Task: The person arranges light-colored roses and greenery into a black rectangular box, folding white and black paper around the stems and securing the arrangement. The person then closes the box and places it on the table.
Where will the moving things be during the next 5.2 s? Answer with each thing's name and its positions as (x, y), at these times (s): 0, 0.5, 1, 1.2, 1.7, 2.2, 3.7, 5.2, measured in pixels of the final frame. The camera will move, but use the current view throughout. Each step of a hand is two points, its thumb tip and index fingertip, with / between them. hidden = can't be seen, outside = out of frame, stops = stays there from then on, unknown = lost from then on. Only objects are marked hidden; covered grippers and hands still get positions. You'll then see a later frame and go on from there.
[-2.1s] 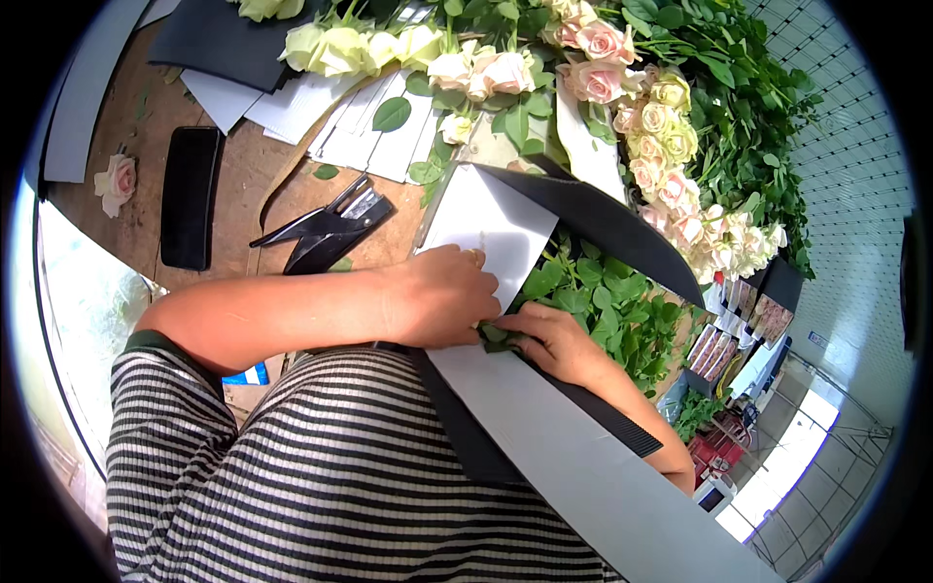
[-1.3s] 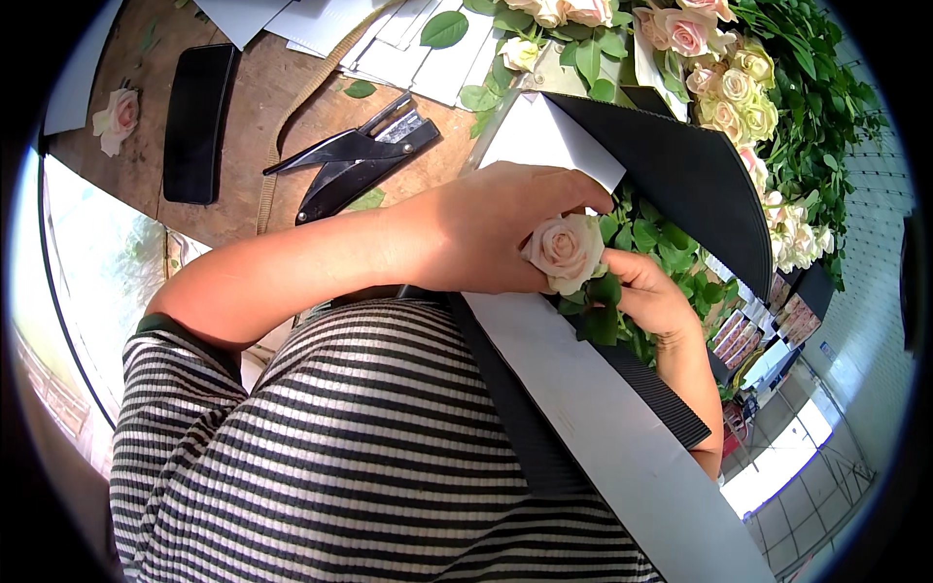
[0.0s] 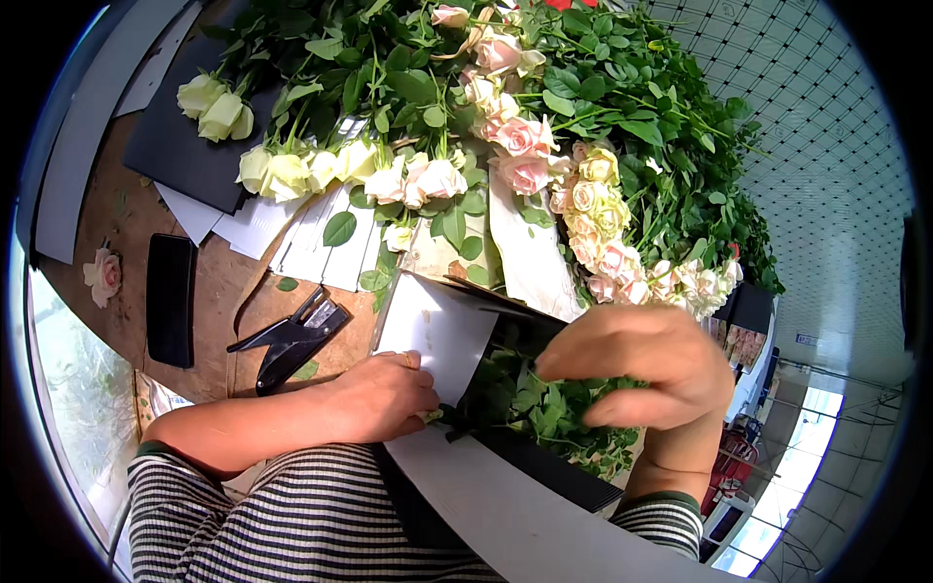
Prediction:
large pale pink rose: hidden hidden (876, 278) (659, 156) (490, 347) (421, 189) (440, 174) (440, 174)
left hand: (416, 426)/(425, 408) (412, 426)/(415, 412) (413, 422)/(419, 410) (416, 421)/(418, 411) (414, 423)/(415, 408) (411, 424)/(408, 409) stops
right hand: (593, 414)/(550, 362) (649, 100)/(649, 87) (878, 293)/(885, 270) (793, 352)/(804, 325) (630, 441)/(627, 423) (730, 3)/outside (552, 416)/(548, 404) (620, 142)/(598, 124)

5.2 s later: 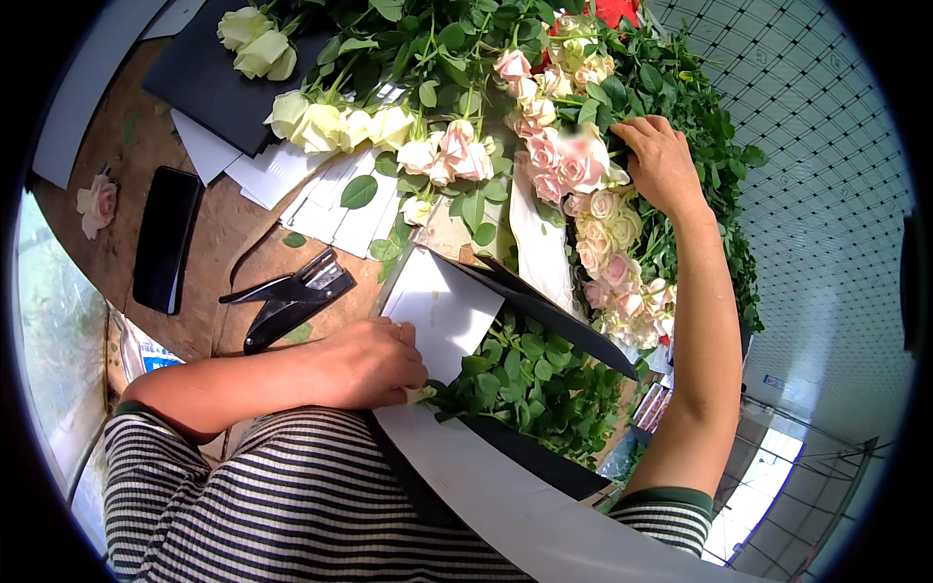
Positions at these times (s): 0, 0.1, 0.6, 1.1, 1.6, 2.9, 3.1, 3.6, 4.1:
blush pink rose: (583, 160) (588, 151) (885, 318) (454, 338) (434, 352) (426, 376) (426, 376) (426, 376) hidden
open pink rose: hidden hidden (555, 148) (555, 148) (555, 148) (858, 415) (560, 408) (442, 327) (431, 325)
left hand: (397, 395)/(398, 384) (401, 396)/(407, 385) (396, 395)/(412, 384) (397, 392)/(411, 379) (396, 392)/(416, 376) (411, 394)/(436, 367) (408, 398)/(438, 363) (414, 387)/(440, 351) (413, 396)/(427, 372)
right hand: (636, 150)/(618, 130) (652, 153)/(640, 129) unknown

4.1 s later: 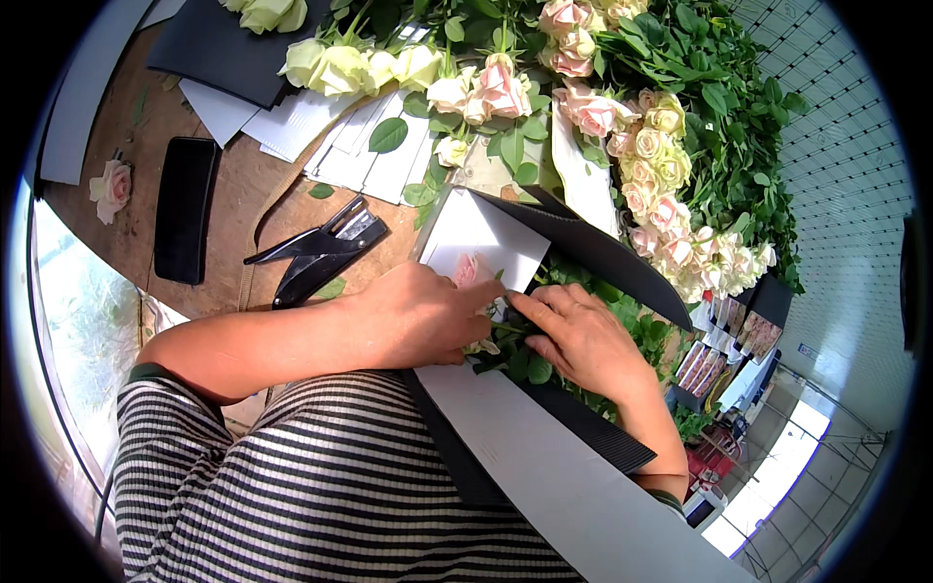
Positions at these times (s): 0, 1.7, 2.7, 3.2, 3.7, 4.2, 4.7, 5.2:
small cream rosebud: hidden (602, 172) (579, 168) stops
cream rose with green outer petals: hidden hidden (822, 85) (705, 157) hidden (762, 228) (502, 250) (486, 255)
left hand: (453, 351)/(468, 325) (445, 352)/(478, 309) (446, 353)/(475, 308) (453, 351)/(468, 306) (447, 351)/(471, 303) (448, 354)/(478, 300) (447, 355)/(480, 300) (445, 357)/(469, 307)

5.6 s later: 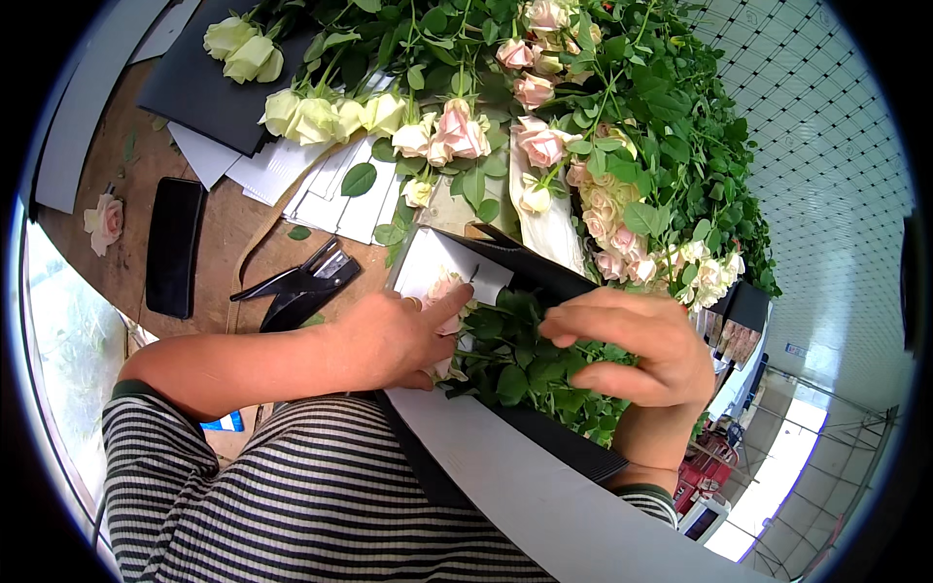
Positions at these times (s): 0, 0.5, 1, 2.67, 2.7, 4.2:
small cream rosebud: (535, 198) (535, 198) (514, 221) (486, 169) stops
pale peach rose: hidden hidden hidden (641, 263) (645, 273) (472, 269)
right hand: (597, 347)/(579, 304) (646, 157)/(651, 142) (615, 230)/(643, 215) (763, 430)/(761, 421) (760, 438)/(758, 430) (493, 298)/(499, 282)

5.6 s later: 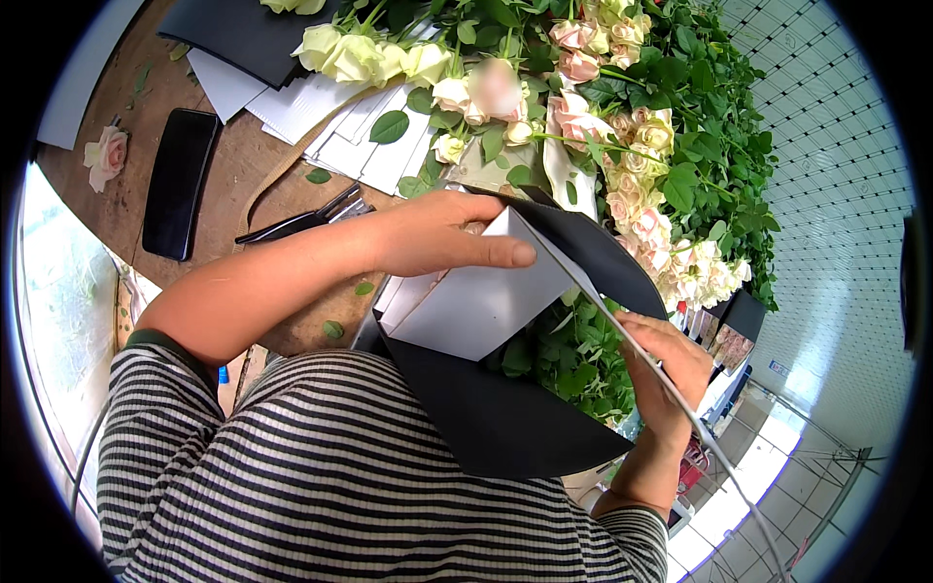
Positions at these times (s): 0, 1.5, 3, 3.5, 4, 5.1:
long white cardboard strip: (612, 321) (658, 307) (718, 284) (690, 301) stops
light pink rose: (577, 67) (566, 39) hidden (444, 333) hidden hidden
large pink rose: (577, 120) (577, 120) (577, 120) (577, 120) (577, 120) (722, 536)
left hand: (516, 242)/(491, 244) (477, 339)/(506, 291) (551, 292)/(556, 240) (518, 325)/(495, 301) (450, 369)/(448, 346) (441, 359)/(453, 335)
right hand: (629, 336)/(635, 319) (755, 69)/(732, 37) (834, 454)/(842, 440) (521, 356)/(517, 347) (785, 249)/(774, 238) (773, 455)/(771, 413)

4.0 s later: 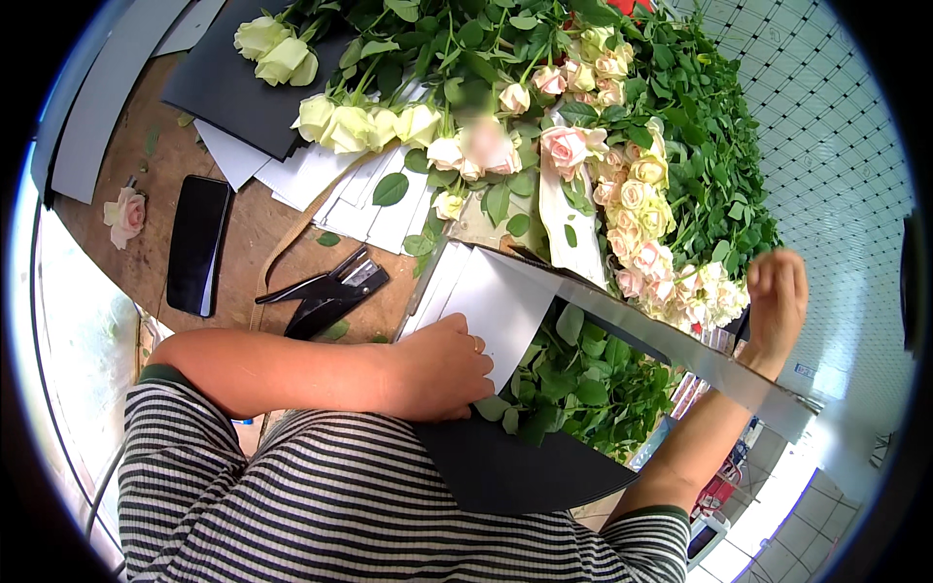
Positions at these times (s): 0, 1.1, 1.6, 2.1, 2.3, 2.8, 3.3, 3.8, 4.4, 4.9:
large pink rose: (570, 147) (727, 558) hidden (779, 561) (541, 350) (469, 360) hidden hidden hidden hidden
soft pink rose: hidden (562, 152) (562, 152) (562, 152) (562, 152) (562, 152) (562, 152) (576, 171) (885, 185) (769, 568)
left hand: (462, 412)/(460, 391) (453, 404)/(463, 381) (452, 404)/(460, 383) (453, 397)/(458, 377) (446, 406)/(458, 383) (437, 406)/(461, 385) (456, 409)/(476, 377) (454, 405)/(473, 373) (454, 406)/(468, 375) (454, 398)/(469, 369)
right hand: (783, 266)/(772, 257) (780, 474)/(778, 432) unknown

